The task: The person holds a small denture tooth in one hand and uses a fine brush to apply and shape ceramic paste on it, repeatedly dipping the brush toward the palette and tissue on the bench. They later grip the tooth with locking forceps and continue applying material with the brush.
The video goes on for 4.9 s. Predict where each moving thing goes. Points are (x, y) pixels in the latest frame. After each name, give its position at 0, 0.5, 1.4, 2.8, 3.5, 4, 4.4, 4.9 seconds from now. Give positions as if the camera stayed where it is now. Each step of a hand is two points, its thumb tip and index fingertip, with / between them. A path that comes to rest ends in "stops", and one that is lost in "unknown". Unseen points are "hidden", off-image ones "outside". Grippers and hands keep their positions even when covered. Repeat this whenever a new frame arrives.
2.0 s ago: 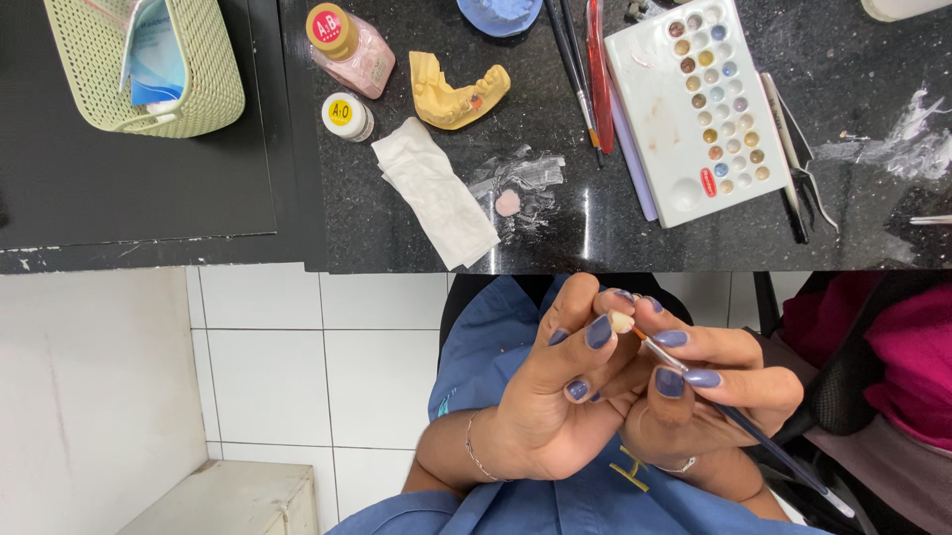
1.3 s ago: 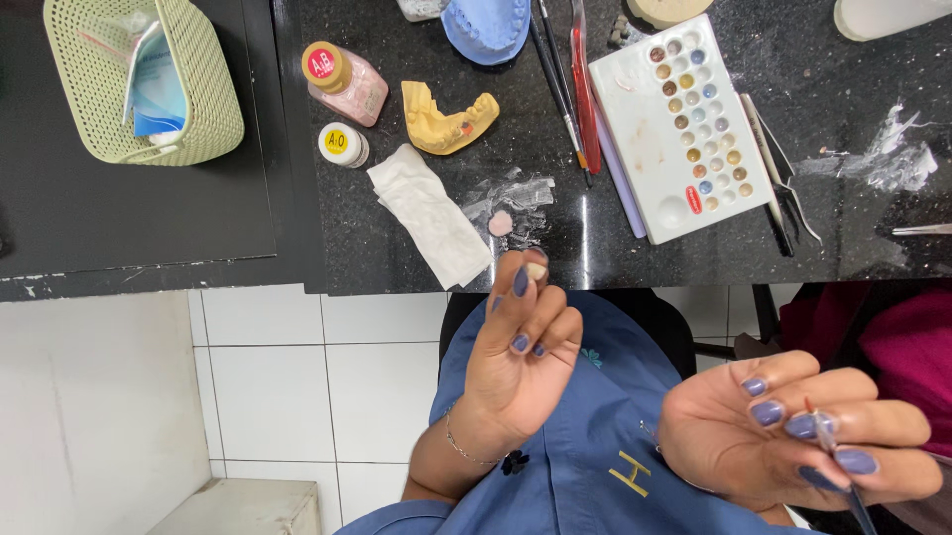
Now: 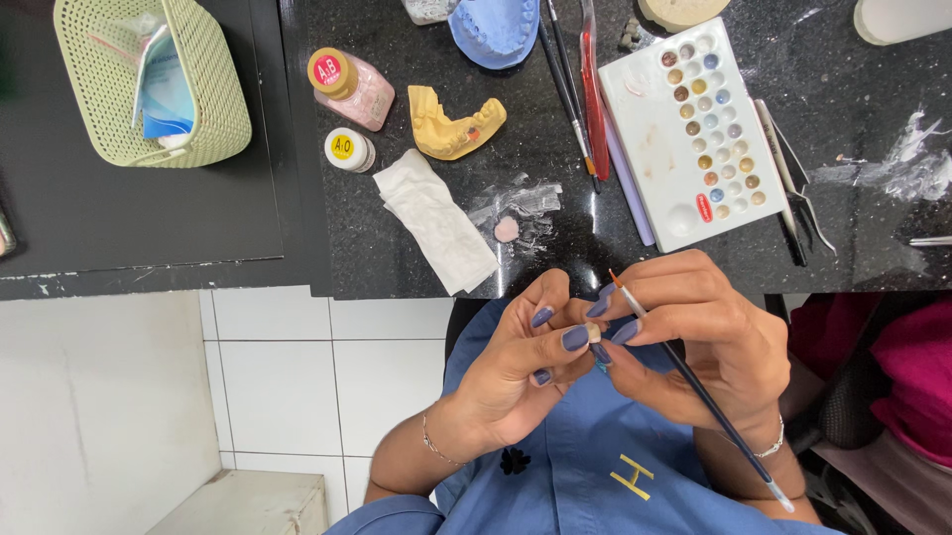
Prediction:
small ivory denture tooth: (592, 331) (607, 338) (639, 337) (644, 347) (637, 323) (577, 257) (416, 191) (414, 204)
fine brush with dark handle and pale end: (701, 389) (720, 391) (779, 373) (750, 364) (738, 329) (740, 287) (706, 213) (689, 175)
left hand: (581, 338)/(539, 322) (591, 340)/(547, 319) (599, 355)/(532, 321) (601, 362)/(512, 329) (596, 337)/(503, 315) (557, 269)/(490, 260) (403, 207)/(400, 196) (400, 218)/(399, 214)
right hand: (590, 345)/(637, 318) (605, 352)/(647, 329) (635, 342)/(709, 346) (708, 379)/(768, 382) (621, 327)/(709, 344) (639, 288)/(689, 258) (584, 216)/(566, 218) (592, 208)/(582, 215)

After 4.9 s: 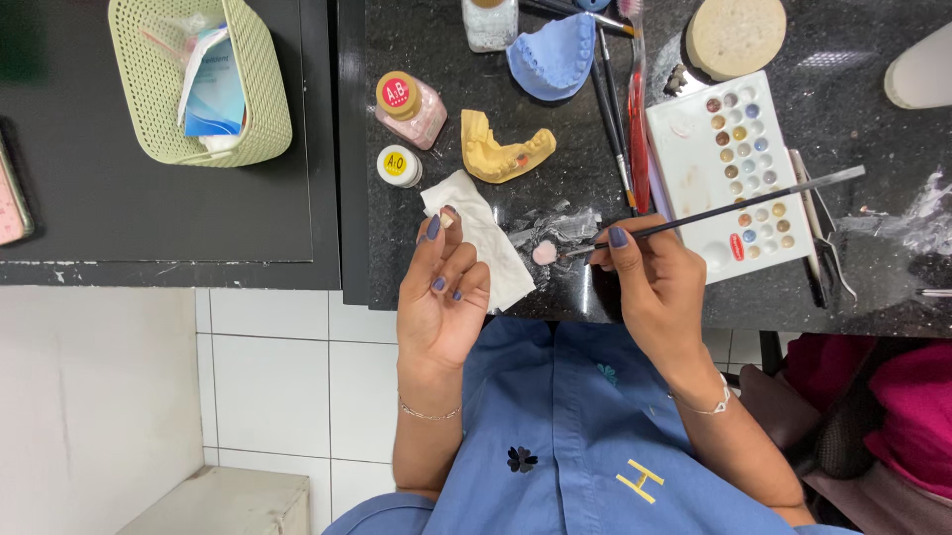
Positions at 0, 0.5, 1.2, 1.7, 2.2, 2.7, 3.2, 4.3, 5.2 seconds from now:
small ivory denture tooth: (446, 218) (450, 220) (453, 218) (454, 218) (455, 217) (638, 354) (659, 386) (661, 385) (668, 381)
fine brush with dark handle and pale end: (716, 211) (714, 214) (710, 214) (701, 211) (711, 206) (820, 427) (818, 459) (806, 456) (767, 485)
left hand: (432, 232)/(430, 227) (437, 235)/(433, 230) (440, 234)/(435, 224) (439, 234)/(435, 227) (443, 232)/(439, 225) (611, 359)/(585, 350) (636, 384)/(597, 377) (640, 377)/(593, 377) (645, 376)/(604, 356)
right hand: (620, 235)/(608, 240) (614, 230)/(606, 238) (610, 229)/(604, 235) (608, 230)/(601, 237) (623, 230)/(610, 235) (763, 405)/(773, 376) (771, 442)/(778, 417) (754, 454)/(765, 412) (726, 443)/(768, 438)

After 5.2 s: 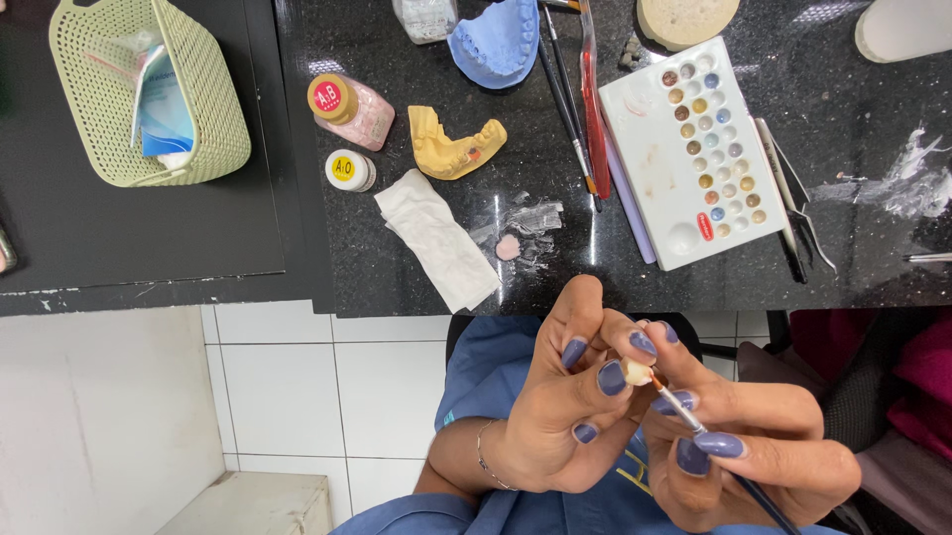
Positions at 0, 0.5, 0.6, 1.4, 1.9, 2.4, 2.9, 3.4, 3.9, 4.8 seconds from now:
small ivory denture tooth: (637, 373) (634, 369) (631, 366) (629, 356) (629, 349) (624, 345) (623, 337) (628, 322) (626, 330) (624, 337)
fine brush with dark handle and pale end: (739, 477) (740, 478) (736, 477) (724, 470) (724, 461) (714, 461) (716, 459) (750, 435) (733, 452) (730, 462)
left hand: (610, 371)/(574, 350) (610, 369)/(571, 344) (610, 370)/(570, 345) (612, 362)/(571, 341) (610, 351)/(572, 341) (610, 347)/(573, 339) (609, 340)/(574, 337) (610, 329)/(571, 327) (610, 333)/(572, 333) (607, 339)/(572, 335)
right hand: (696, 435)/(741, 426) (676, 431)/(735, 419) (667, 429)/(723, 417) (649, 415)/(713, 408) (658, 413)/(722, 403) (648, 414)/(707, 399) (645, 409)/(708, 396) (728, 415)/(740, 380) (718, 436)/(728, 400) (716, 441)/(716, 407)

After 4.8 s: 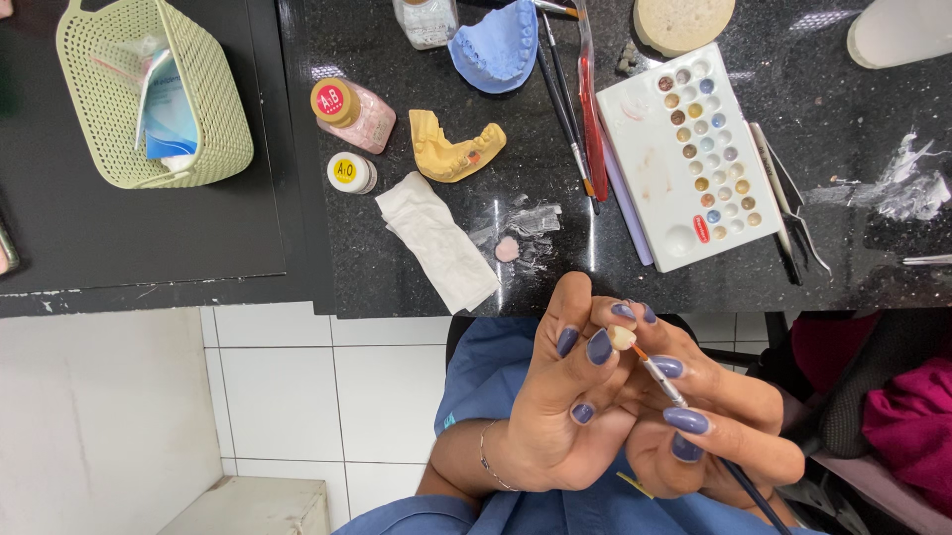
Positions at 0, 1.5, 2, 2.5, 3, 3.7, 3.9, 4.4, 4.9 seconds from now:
small ivory denture tooth: (622, 337) (621, 340) (620, 344) (618, 342) (444, 278) (392, 230) (392, 230) (373, 227) (380, 224)
fine brush with dark handle and pale end: (726, 461) (731, 463) (733, 465) (733, 461) outside outside outside (828, 228) (601, 328)
left hand: (604, 340)/(570, 336) (604, 343)/(568, 337) (597, 347)/(564, 342) (597, 344)/(563, 338) (435, 291)/(438, 268) (384, 243)/(391, 232) (384, 240)/(393, 230) (367, 241)/(370, 233) (371, 241)/(376, 225)
right hand: (713, 439)/(713, 407) (714, 444)/(717, 408) (724, 444)/(727, 411) (725, 446)/(726, 404) (894, 309)/(933, 295) outside outside (755, 218)/(766, 206) (543, 312)/(538, 292)

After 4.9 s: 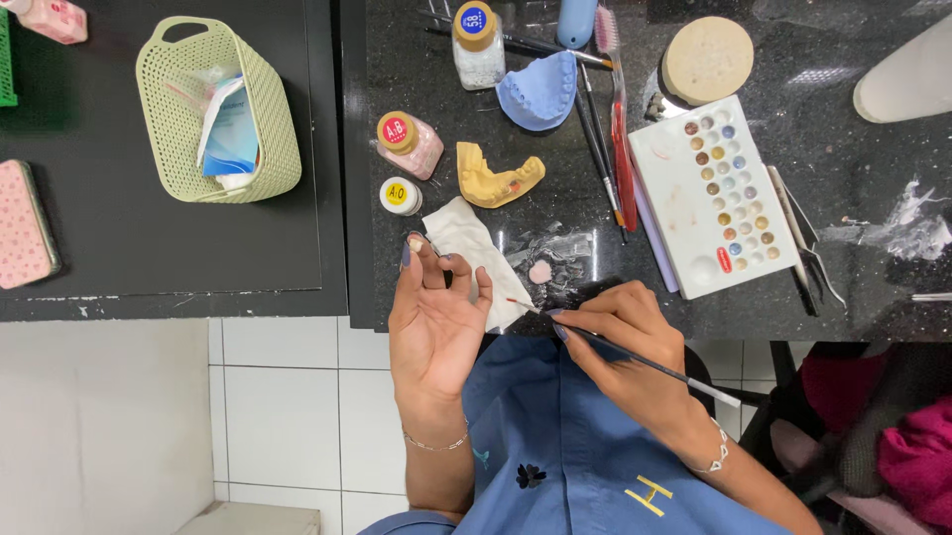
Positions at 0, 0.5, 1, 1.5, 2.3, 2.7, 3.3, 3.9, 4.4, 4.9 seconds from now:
small ivory denture tooth: (415, 244) (434, 243) (470, 246) (472, 244) (477, 245) (478, 250) stops
fine brush with dark handle and pale end: (623, 351) (679, 317) (700, 281) (696, 282) (695, 275) (700, 278) (697, 279) (696, 266) (701, 275) (700, 279)
left hand: (406, 260)/(412, 244) (427, 262)/(426, 252) (457, 255)/(464, 251) (462, 256)/(466, 252) (465, 256)/(467, 258) stops
right hand: (567, 334)/(564, 314) (617, 290)/(604, 269) (610, 268)/(604, 272) stops

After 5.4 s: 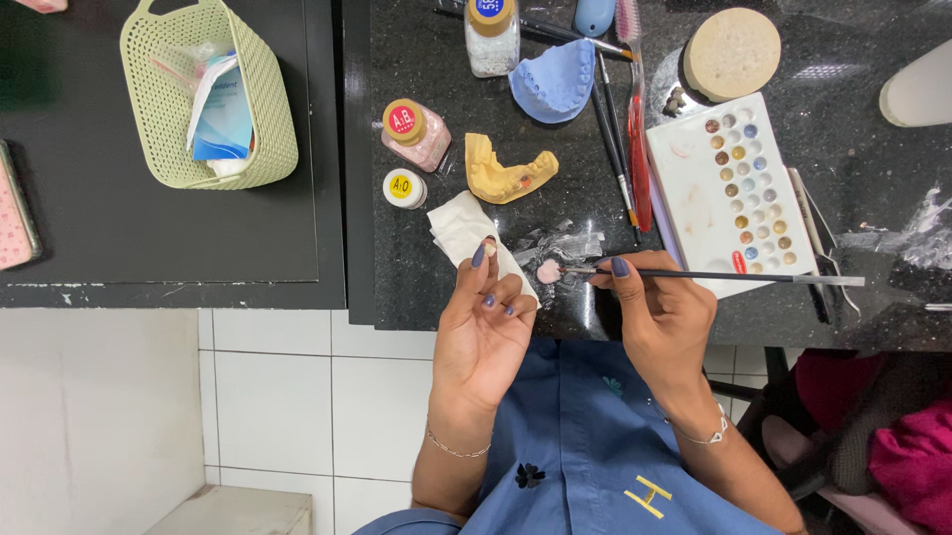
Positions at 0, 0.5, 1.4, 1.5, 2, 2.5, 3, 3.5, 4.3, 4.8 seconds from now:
small ivory denture tooth: (489, 248) (489, 248) (493, 249) (493, 250) (585, 317) (617, 338) (621, 340) stops
fine brush with dark handle and pale end: (712, 275) (716, 283) (720, 273) (721, 274) (774, 332) (787, 335) (793, 342) (791, 388) (789, 431) (788, 435)
left hand: (475, 259)/(477, 261) (473, 258)/(477, 258) (477, 262)/(479, 265) (478, 262)/(480, 266) (563, 325)/(546, 329) (599, 340)/(556, 357) (602, 345)/(560, 360) stops
right hand: (619, 262)/(608, 266) (618, 265)/(612, 270) (627, 264)/(615, 265) (629, 268)/(618, 266) (691, 353)/(697, 342) (717, 351)/(719, 342) (718, 352)/(722, 337) (716, 374)/(734, 358) (698, 416)/(730, 382) (701, 417)/(734, 383)

